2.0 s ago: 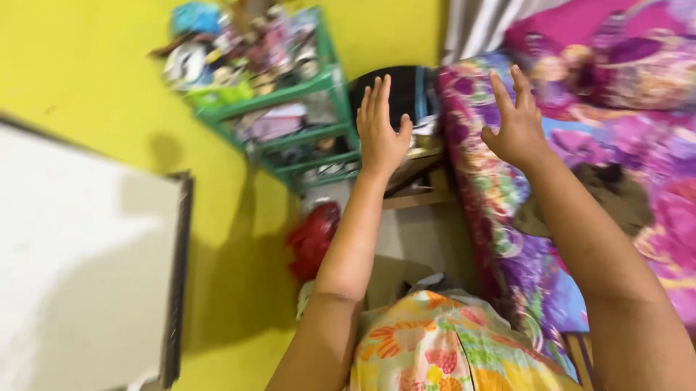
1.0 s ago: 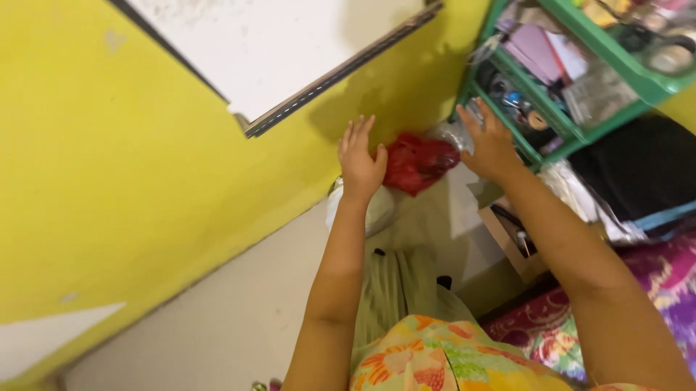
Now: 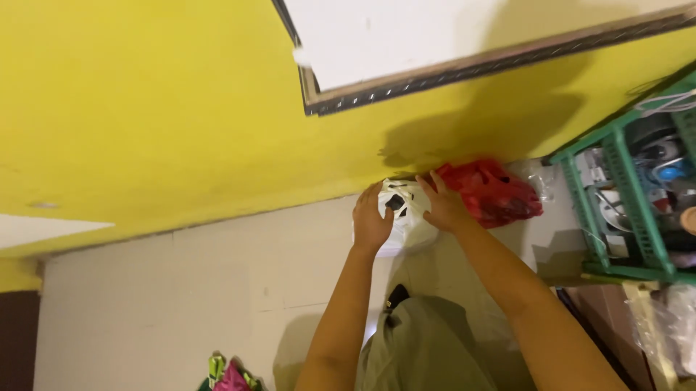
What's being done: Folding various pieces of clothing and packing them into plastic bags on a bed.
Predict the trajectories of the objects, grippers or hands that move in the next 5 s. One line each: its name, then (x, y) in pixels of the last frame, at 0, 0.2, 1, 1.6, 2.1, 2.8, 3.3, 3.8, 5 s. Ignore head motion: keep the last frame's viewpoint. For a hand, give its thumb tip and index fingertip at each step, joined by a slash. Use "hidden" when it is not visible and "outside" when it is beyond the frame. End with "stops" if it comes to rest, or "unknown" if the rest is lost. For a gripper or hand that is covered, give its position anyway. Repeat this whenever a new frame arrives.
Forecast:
red plastic bag: (489, 192) (489, 192) (453, 209) (455, 213) (499, 207) (643, 219) outside outside outside
left hand: (390, 208)/(380, 182) (394, 212)/(386, 187) (422, 211)/(424, 193) (432, 217)/(431, 199) (473, 182)/(472, 156) (580, 181)/(589, 118) (612, 143)/(608, 141) outside outside
right hand: (427, 215)/(418, 175) (423, 218)/(418, 183) (446, 211)/(448, 195) (466, 206)/(468, 202) (540, 175)/(548, 178) outside outside outside outside

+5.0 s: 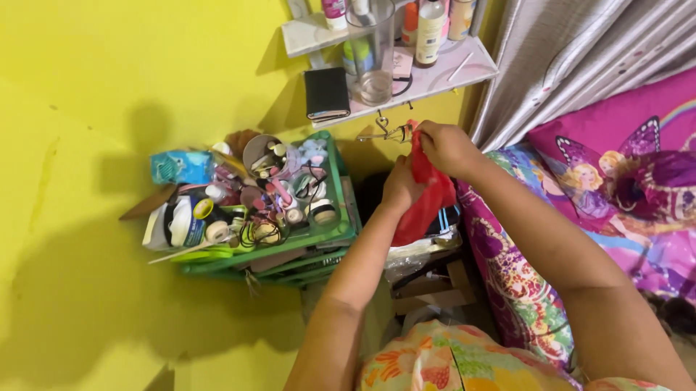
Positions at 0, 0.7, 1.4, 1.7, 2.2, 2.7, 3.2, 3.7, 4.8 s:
red plastic bag: (425, 195) (414, 167) (406, 152) (404, 165) (399, 169) (390, 181) (396, 190) (394, 185) (393, 184)
left hand: (433, 181)/(418, 155) (395, 141)/(397, 125) (405, 172)/(389, 141) (394, 174)/(389, 163) (389, 182)/(383, 174) (378, 190)/(379, 173) (394, 198)/(389, 176) (387, 186)/(388, 172) (395, 206)/(383, 179)
right hand: (423, 136)/(419, 132) (426, 133)/(423, 121) (436, 161)/(432, 153) (421, 182)/(417, 177) (427, 147)/(432, 142) (392, 182)/(389, 166) (405, 196)/(403, 180) (408, 177)/(405, 165) (399, 197)/(395, 185)

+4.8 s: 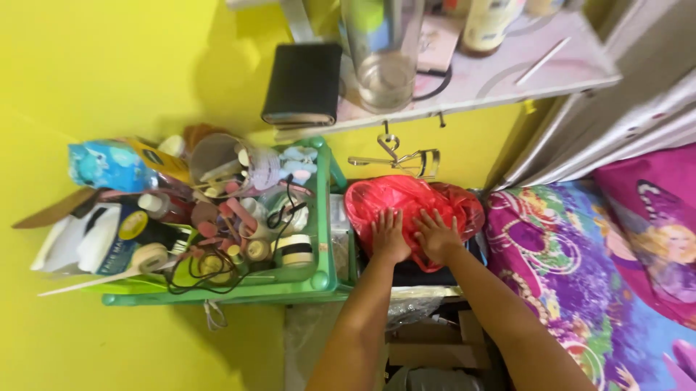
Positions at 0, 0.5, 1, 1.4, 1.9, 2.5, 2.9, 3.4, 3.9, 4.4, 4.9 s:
red plastic bag: (411, 216) (448, 233) stops
left hand: (408, 246)/(399, 207) (416, 238)/(407, 171) outside outside unknown
right hand: (415, 235)/(414, 217) (441, 232)/(443, 189) outside outside unknown

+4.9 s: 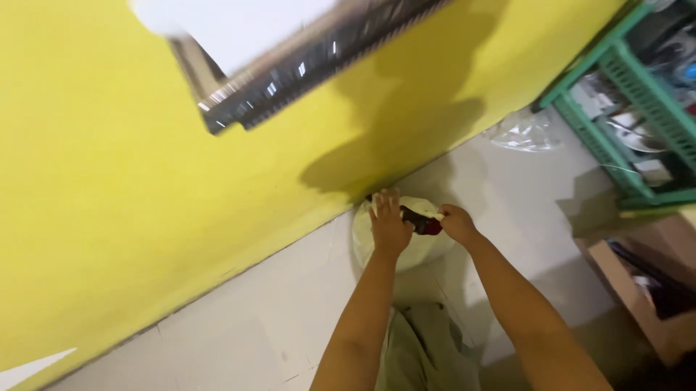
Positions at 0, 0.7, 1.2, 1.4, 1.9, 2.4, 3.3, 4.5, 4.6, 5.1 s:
white plastic bag of dark clothes: (409, 235) (632, 304) outside outside outside outside outside outside outside outside
left hand: (409, 224)/(395, 189) (550, 249)/(549, 177) outside outside unknown
right hand: (440, 219)/(437, 218) outside unknown

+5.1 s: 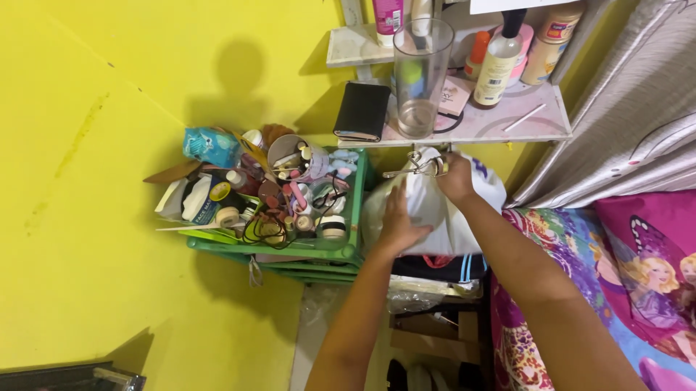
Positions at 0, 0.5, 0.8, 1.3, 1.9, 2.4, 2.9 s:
white plastic bag of dark clothes: (435, 209) (432, 208) (427, 214) (424, 226) (424, 224) (427, 230) (433, 228)
left hand: (433, 229)/(404, 177) (439, 226)/(411, 197) (430, 222)/(409, 196) (424, 223)/(408, 198) (424, 231)/(417, 197) (424, 231)/(419, 206) (436, 241)/(423, 210)
right hand: (433, 160)/(433, 160) (416, 185)/(416, 178) (419, 206)/(429, 185) (418, 216)/(428, 197) (422, 218)/(429, 203) (426, 229)/(430, 203) (435, 248)/(441, 214)

